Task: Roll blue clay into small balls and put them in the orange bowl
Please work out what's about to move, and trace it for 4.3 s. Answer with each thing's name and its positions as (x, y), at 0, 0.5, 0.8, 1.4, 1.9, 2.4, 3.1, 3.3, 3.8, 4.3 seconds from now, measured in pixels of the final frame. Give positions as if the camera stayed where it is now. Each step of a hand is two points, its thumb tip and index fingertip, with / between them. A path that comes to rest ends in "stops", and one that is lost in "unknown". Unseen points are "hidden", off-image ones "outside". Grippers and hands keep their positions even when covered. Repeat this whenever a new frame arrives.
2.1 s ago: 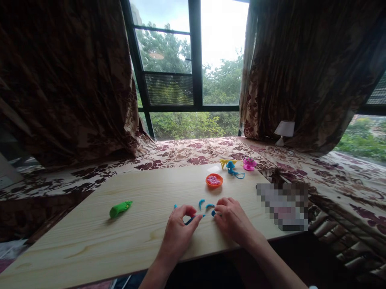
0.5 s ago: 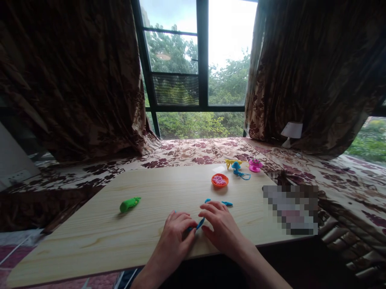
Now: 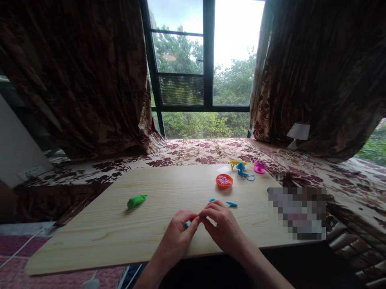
blue clay strip: (187, 225) (185, 222) (181, 221) (175, 222) (185, 220) (182, 223) (196, 216) (198, 217) (184, 216) (193, 215)
left hand: (200, 219)/(204, 220) (194, 217)/(198, 209) (196, 216)/(196, 217) (189, 216)/(193, 216) (193, 217)/(195, 212) (194, 217)/(196, 214) (194, 218)/(197, 216) (194, 217)/(196, 215) (184, 218)/(186, 215) (190, 217)/(192, 212)
right hand: (204, 218)/(199, 219) (204, 205)/(201, 205) (202, 217)/(197, 217) (201, 208)/(202, 212) (204, 212)/(200, 210) (199, 213)/(196, 215) (200, 220)/(196, 215) (199, 220)/(197, 218) (200, 197)/(196, 193) (195, 218)/(190, 214)

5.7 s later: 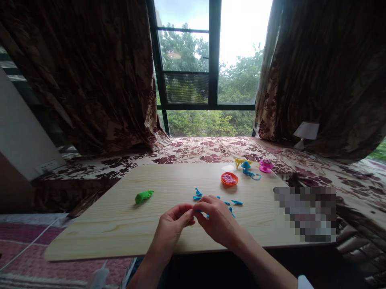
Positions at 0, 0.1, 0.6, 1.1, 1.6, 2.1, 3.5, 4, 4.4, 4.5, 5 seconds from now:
blue clay strip: (197, 211) (195, 211) (188, 211) (198, 213) (188, 214) hidden hidden hidden hidden hidden hidden
left hand: (194, 212)/(195, 208) (193, 211)/(193, 209) (187, 212)/(188, 206) (194, 212)/(195, 212) (189, 212)/(192, 208) (196, 216)/(196, 207) (184, 211)/(194, 196) (182, 209)/(196, 196) (182, 210)/(197, 198) (180, 209)/(196, 198) (177, 211)/(191, 202)
right hand: (197, 213)/(192, 214) (198, 211)/(193, 212) (205, 191)/(207, 190) (199, 216)/(197, 216) (214, 203)/(209, 202) (216, 211)/(209, 209) (188, 233)/(181, 208) (179, 227)/(179, 205) (183, 218)/(182, 201) (183, 223)/(181, 204) (175, 233)/(174, 208)

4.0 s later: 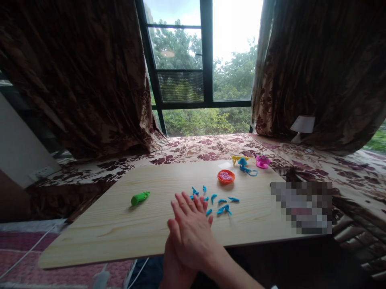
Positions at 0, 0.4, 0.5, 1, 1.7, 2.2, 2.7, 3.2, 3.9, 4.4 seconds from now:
left hand: (176, 210)/(191, 196) (176, 211)/(191, 198) (174, 210)/(190, 198) (171, 213)/(184, 203) (173, 214)/(188, 203) (164, 222)/(168, 202) (177, 210)/(188, 195) (172, 209)/(182, 193) (189, 209)/(196, 194) (196, 204)/(203, 198)
right hand: (172, 229)/(172, 206) (176, 220)/(176, 202) (177, 225)/(175, 205) (168, 235)/(167, 209) (168, 247)/(164, 218) (165, 237)/(168, 207) (178, 222)/(176, 203) (173, 233)/(172, 208) (186, 201)/(182, 194) (198, 207)/(194, 207)

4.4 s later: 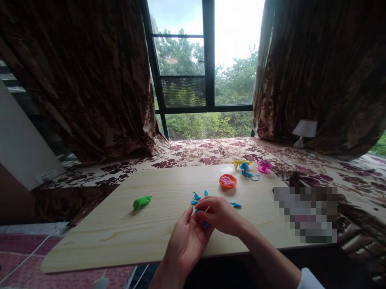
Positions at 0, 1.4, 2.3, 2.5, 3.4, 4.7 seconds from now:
small blue clay piece: (236, 205) (234, 203) (221, 215) (239, 203) hidden hidden
left hand: (198, 209)/(205, 202) (211, 190)/(211, 187) (217, 214)/(223, 213) (202, 214)/(205, 210) (182, 223)/(184, 220) (185, 224)/(185, 221)
right hand: (200, 212)/(196, 212) (240, 199)/(237, 198) (225, 217)/(222, 213) (242, 207)/(237, 204) (252, 226)/(241, 215) (252, 234)/(247, 218)

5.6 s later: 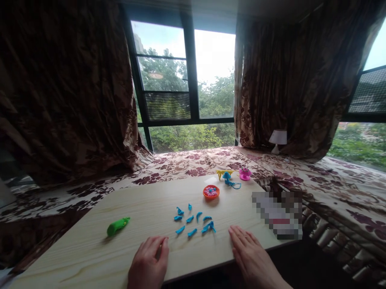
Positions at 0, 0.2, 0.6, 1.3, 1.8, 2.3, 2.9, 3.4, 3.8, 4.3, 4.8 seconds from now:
small blue clay piece: (212, 226) (212, 226) (212, 226) (212, 226) (212, 226) (212, 226) (212, 226) (212, 226) (212, 226) (210, 220) (221, 220)
small blue clay piece: (205, 230) (205, 230) (205, 230) (205, 230) (205, 230) (205, 230) (205, 230) (205, 230) (204, 226) (203, 222) (201, 224)
left hand: (169, 243)/(168, 240) (168, 244)/(168, 240) (169, 243)/(169, 241) (170, 245)/(170, 242) (170, 245)/(170, 242) (169, 245)/(171, 242) (169, 245)/(169, 242) (204, 224)/(206, 220) (208, 223)/(210, 223) (205, 222)/(207, 218) (208, 221)/(210, 221)
right hand: (234, 246)/(227, 228) (229, 232)/(224, 220) (227, 236)/(221, 222) (227, 241)/(220, 225) (223, 239)/(217, 223) (225, 240)/(218, 224) (224, 229)/(220, 216) (235, 214)/(229, 211) (227, 211)/(220, 206) (216, 225)/(212, 220) (223, 217)/(219, 215)

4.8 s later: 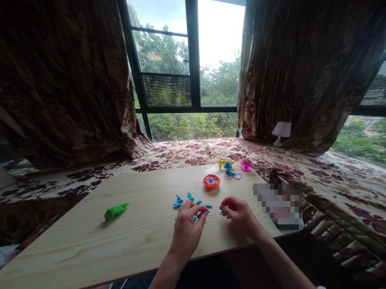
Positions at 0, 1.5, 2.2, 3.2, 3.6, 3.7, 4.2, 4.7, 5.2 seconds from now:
small blue clay piece: (222, 211) hidden hidden hidden hidden hidden hidden (226, 199) (226, 199)
small blue clay piece: (200, 214) hidden hidden hidden hidden hidden hidden (218, 226) hidden
left hand: (207, 212)/(209, 211) (215, 227)/(219, 230) (216, 229)/(220, 230) (214, 229)/(219, 231) stops
right hand: (223, 207)/(219, 206) (239, 242)/(236, 221) (229, 253)/(226, 227) (227, 237)/(226, 218) (232, 243)/(229, 224) (232, 229)/(228, 215) (222, 217)/(220, 205) (223, 229)/(214, 225) (231, 243)/(222, 229)

